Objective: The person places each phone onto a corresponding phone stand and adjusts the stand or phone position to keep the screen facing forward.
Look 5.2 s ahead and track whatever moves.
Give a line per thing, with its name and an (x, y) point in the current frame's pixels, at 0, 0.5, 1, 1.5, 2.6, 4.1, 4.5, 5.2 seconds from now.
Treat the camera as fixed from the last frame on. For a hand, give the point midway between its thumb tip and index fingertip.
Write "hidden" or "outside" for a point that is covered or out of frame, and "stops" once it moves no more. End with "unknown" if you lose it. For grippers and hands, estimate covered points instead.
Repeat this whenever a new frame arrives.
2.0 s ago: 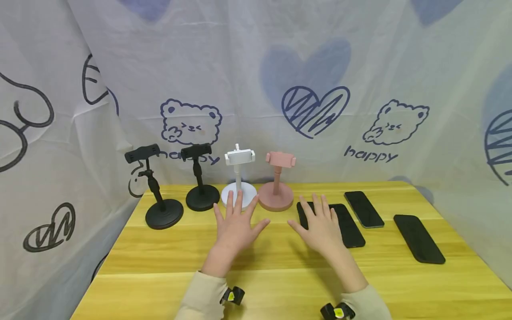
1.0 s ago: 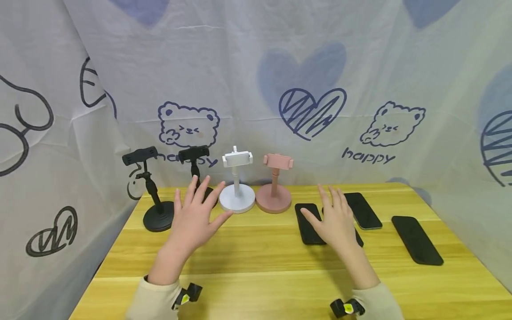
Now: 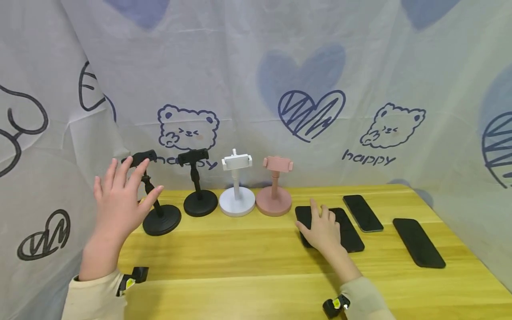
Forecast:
black smartphone: (310, 227) (310, 227) (310, 227) (310, 226) (306, 228) (292, 222) (286, 218) (269, 209)
left hand: (158, 174) (134, 167) (128, 159) (132, 158) (138, 160) stops
right hand: (300, 207) (297, 208) (297, 208) (297, 209) (293, 211) (278, 206) (272, 204) (258, 195)

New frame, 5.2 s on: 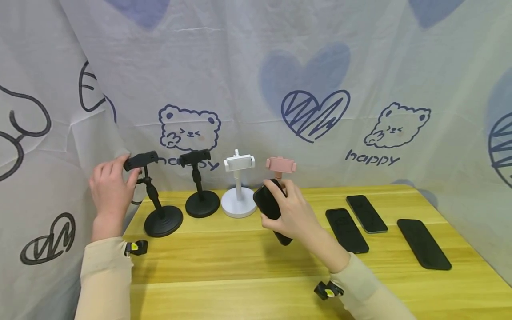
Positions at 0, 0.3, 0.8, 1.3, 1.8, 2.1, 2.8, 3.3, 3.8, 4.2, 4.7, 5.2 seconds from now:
black smartphone: (274, 212) (269, 206) (260, 198) (252, 194) (240, 191) (233, 189) (218, 188) (206, 185) (197, 181) (189, 177) (182, 174) (170, 169)
right hand: (262, 197) (258, 191) (249, 183) (243, 178) (231, 175) (223, 175) (209, 173) (198, 170) (190, 167) (180, 164) (174, 160) (162, 153)

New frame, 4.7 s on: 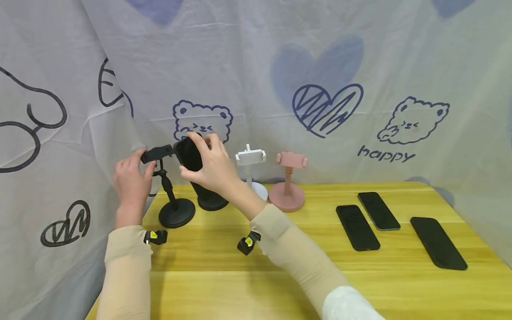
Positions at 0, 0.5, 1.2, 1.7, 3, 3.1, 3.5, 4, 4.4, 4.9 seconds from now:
black smartphone: (194, 166) (183, 161) (169, 153) (164, 150) (154, 151) stops
right hand: (187, 152) (176, 146) (162, 136) (157, 133) (147, 134) stops

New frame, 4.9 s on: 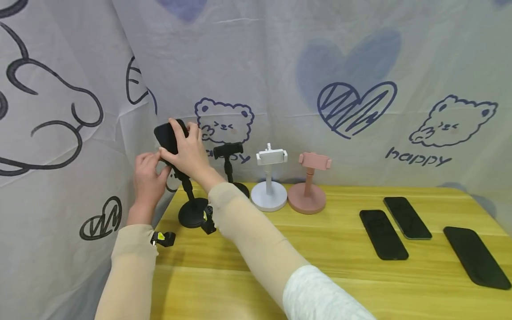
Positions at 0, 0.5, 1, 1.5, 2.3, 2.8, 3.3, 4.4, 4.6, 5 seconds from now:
left hand: (170, 158) (172, 159) (169, 157) (169, 154) (161, 154) (170, 153) (185, 152) (217, 162) stops
right hand: (169, 135) (169, 135) (177, 137) (185, 141) (194, 142) (213, 147) (242, 148) (335, 169) (355, 175) (365, 184)

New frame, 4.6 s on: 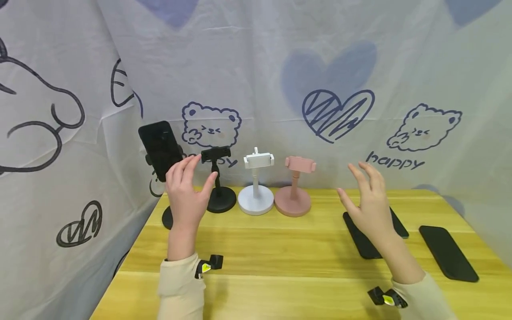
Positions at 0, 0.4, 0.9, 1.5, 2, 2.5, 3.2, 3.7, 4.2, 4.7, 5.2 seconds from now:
left hand: (209, 165) (209, 165) (209, 165) (211, 161) (210, 154) stops
right hand: (337, 177) (347, 185) (346, 195) (346, 206) (347, 211) stops

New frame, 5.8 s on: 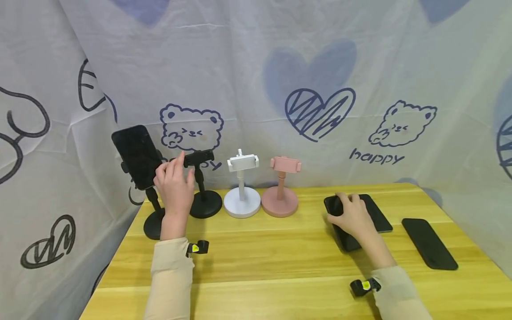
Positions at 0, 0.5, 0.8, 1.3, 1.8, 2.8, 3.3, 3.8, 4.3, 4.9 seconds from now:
black smartphone: (344, 223) (338, 218) (334, 216) (329, 210) (319, 207) (280, 192) (266, 184) (251, 177) (238, 171) (227, 168)
right hand: (327, 201) (321, 195) (318, 194) (313, 192) (305, 191) (268, 179) (255, 170) (241, 163) (229, 157) (217, 154)

